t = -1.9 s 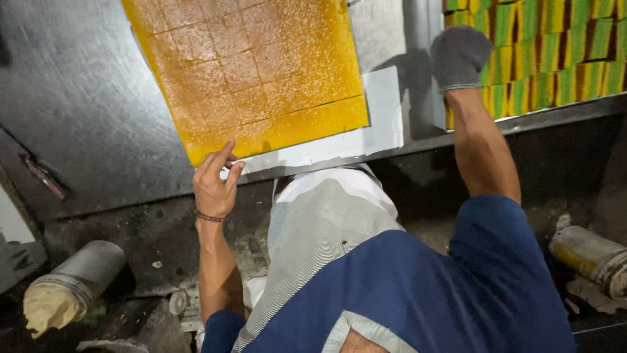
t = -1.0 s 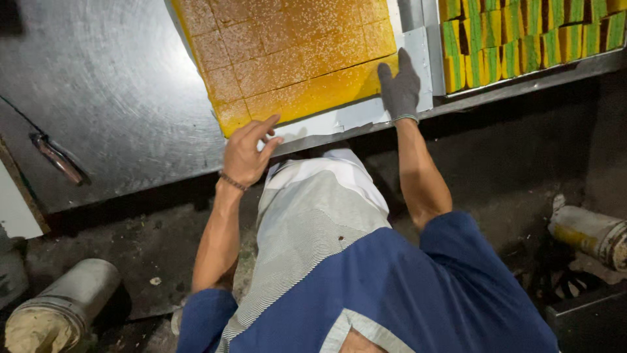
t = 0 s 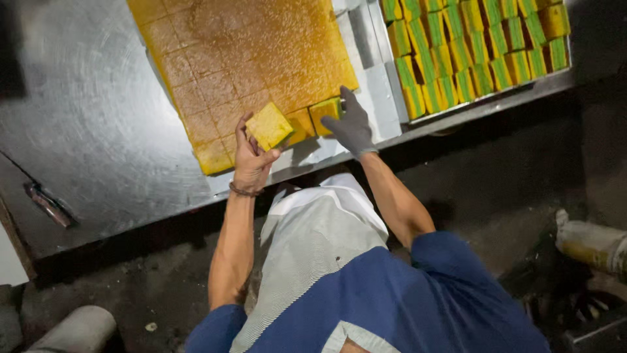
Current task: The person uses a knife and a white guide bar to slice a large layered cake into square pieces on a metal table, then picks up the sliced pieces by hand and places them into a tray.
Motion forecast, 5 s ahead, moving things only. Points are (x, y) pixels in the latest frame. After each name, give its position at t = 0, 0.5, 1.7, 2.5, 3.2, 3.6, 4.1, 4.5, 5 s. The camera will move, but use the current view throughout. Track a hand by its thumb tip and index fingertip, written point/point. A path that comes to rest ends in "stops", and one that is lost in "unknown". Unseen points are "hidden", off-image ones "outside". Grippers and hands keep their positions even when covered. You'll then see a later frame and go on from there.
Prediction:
square layered cake piece: (268, 126) outside outside stops
square layered cake piece: (327, 115) outside outside stops
square layered cake piece: (300, 126) hidden hidden (302, 115) (220, 138) (394, 2) outside outside outside
square layered cake piece: (276, 148) (276, 148) (276, 148) (276, 148) (277, 117) outside outside outside outside
left hand: (279, 151)/(252, 111) (396, 21)/outside (390, 6)/outside (276, 140)/(271, 125) (242, 160)/(199, 126) (379, 44)/outside (410, 11)/outside (423, 10)/outside outside
right hand: (325, 118)/(345, 86) outside outside (309, 120)/(329, 87) (292, 117)/(304, 89) (460, 17)/outside outside outside outside

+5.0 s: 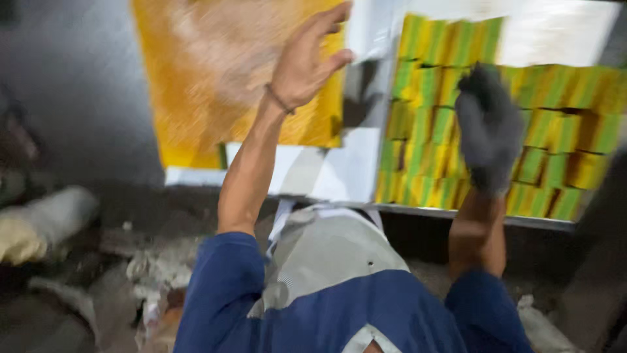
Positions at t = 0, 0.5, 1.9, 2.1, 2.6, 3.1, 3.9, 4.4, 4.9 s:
square layered cake piece: (206, 155) (191, 133) (482, 152) (611, 99) (571, 58) (564, 78) hidden hidden hidden
square layered cake piece: (176, 155) (182, 127) (292, 157) (457, 100) (484, 87) (501, 80) hidden hidden hidden
square layered cake piece: (326, 130) (326, 130) (326, 130) (326, 130) (326, 130) (326, 130) (326, 130) (341, 134) (258, 152)
left hand: (346, 59)/(338, 15) (185, 126)/(175, 119) (265, 144)/(279, 111) (429, 102)/(431, 65) (503, 60)/(493, 46) (485, 82)/(490, 52) (231, 190)/(222, 186) (218, 177)/(203, 159) (252, 157)/(258, 128)
right hand: (458, 105)/(462, 86) (218, 140)/(242, 118) (470, 150)/(501, 112) (564, 103)/(595, 72) (518, 77)/(538, 51) (528, 80)/(529, 55) (375, 146)/(393, 127) (354, 125)/(390, 104) (351, 103)/(373, 94)

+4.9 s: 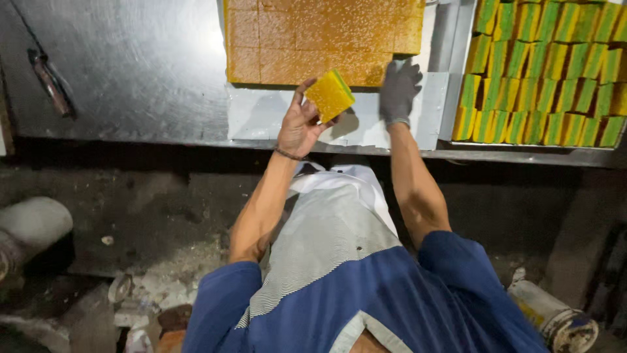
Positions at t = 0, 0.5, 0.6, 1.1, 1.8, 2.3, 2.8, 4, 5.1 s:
square layered cake piece: hidden hidden hidden hidden hidden (546, 36) hidden (553, 24) hidden
square layered cake piece: (329, 95) (405, 63) (470, 55) outside (616, 24) (613, 20) (613, 20) (613, 20) hidden
square layered cake piece: (373, 69) (442, 72) (496, 81) outside (609, 34) (610, 32) (607, 33) (599, 28) hidden
square layered cake piece: (342, 64) (342, 64) (342, 64) (342, 64) (342, 64) (342, 64) (342, 64) (342, 64) (402, 57)
left hand: (315, 105)/(315, 77) (378, 102)/(364, 44) (411, 95)/(413, 35) (584, 41)/outside (556, 61)/(564, 14) (532, 58)/(551, 9) (545, 56)/outside (504, 37)/outside (370, 82)/(359, 61)
right hand: (397, 64)/(418, 56) (448, 76)/(464, 45) (501, 86)/(517, 54) outside (590, 42)/(593, 22) outside (609, 40)/(622, 10) outside (399, 72)/(426, 37)

